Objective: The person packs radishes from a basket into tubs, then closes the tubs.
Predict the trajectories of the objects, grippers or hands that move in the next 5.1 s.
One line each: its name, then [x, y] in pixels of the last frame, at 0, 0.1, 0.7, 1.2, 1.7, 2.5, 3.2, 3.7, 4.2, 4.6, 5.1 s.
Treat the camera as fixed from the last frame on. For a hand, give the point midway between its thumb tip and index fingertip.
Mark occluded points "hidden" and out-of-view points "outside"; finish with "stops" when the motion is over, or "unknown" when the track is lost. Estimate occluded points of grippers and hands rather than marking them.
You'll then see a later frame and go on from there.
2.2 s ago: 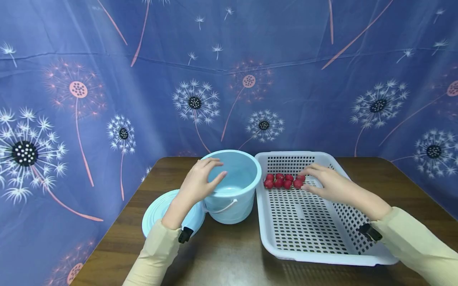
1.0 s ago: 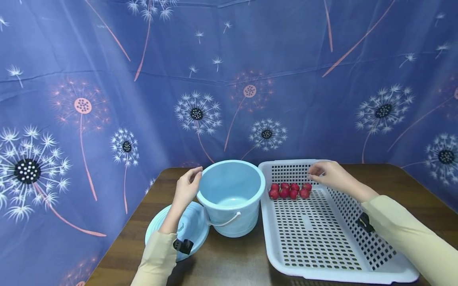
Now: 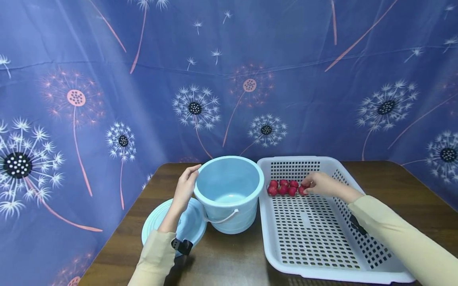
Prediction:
small red radish: [302, 191] [302, 190] [305, 193] [305, 194] [306, 194] [307, 183] [293, 169] [276, 161] [262, 158] [249, 159] [237, 167]
right hand: [308, 191] [308, 192] [312, 195] [312, 198] [312, 198] [311, 186] [297, 170] [281, 163] [266, 159] [253, 160] [240, 168]

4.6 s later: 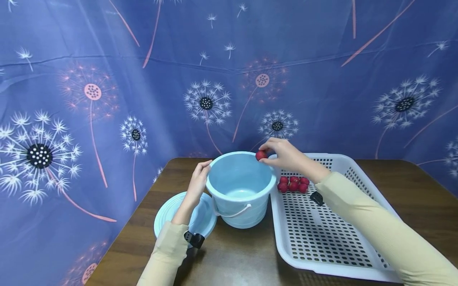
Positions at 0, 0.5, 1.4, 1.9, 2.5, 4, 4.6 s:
small red radish: [261, 156] [249, 163] [236, 173] [241, 179] [242, 190] stops
right hand: [265, 157] [252, 165] [237, 176] [238, 173] [238, 173] [287, 164] [304, 177]

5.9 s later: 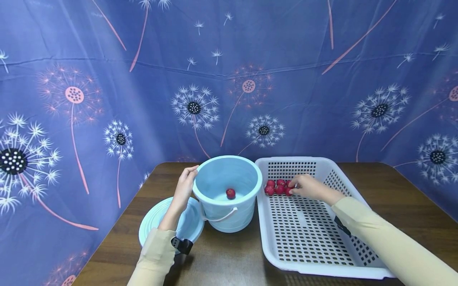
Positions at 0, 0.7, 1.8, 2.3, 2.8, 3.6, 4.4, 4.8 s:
small red radish: [289, 191] [290, 194] [295, 191] [294, 181] [290, 172] [272, 161] [248, 160] [239, 162]
right hand: [294, 192] [296, 197] [301, 194] [299, 183] [296, 175] [277, 163] [252, 162] [243, 164]

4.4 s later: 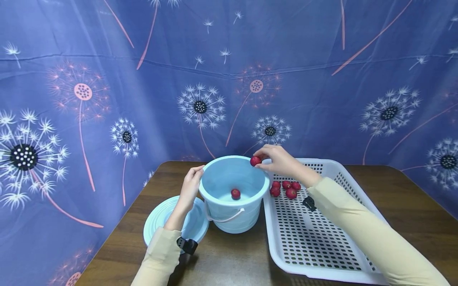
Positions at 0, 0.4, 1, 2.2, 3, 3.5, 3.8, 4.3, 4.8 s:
small red radish: [255, 160] [246, 162] [235, 164] [228, 174] hidden hidden hidden hidden hidden
right hand: [259, 163] [249, 164] [238, 167] [231, 175] [231, 174] [231, 171] [232, 167] [246, 167] [269, 167]

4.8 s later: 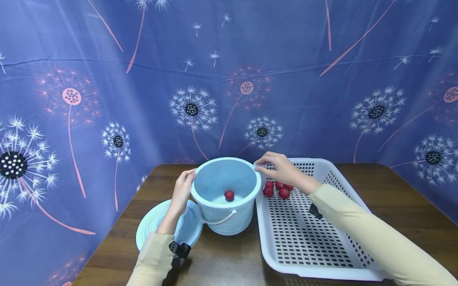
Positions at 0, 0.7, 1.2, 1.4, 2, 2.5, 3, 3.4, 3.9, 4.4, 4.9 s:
small red radish: [284, 193] [284, 193] [284, 193] [284, 193] [285, 194] [288, 195] [290, 195] [290, 187] [288, 178] [282, 167] [269, 158]
right hand: [260, 168] [282, 175] [287, 181] [289, 186] [289, 193] [292, 198] [294, 199] [294, 191] [292, 181] [285, 169] [272, 160]

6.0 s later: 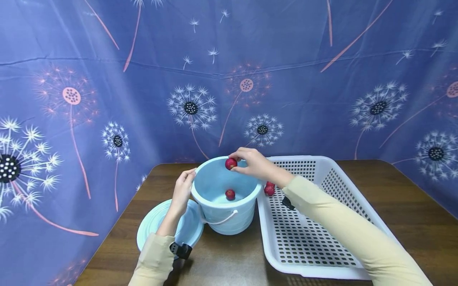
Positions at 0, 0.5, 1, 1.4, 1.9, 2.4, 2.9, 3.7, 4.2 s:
small red radish: [231, 164] [223, 161] [219, 168] [236, 193] stops
right hand: [234, 165] [225, 169] [220, 173] [220, 175] [220, 176] [219, 171] [229, 162] [266, 159] [272, 168]

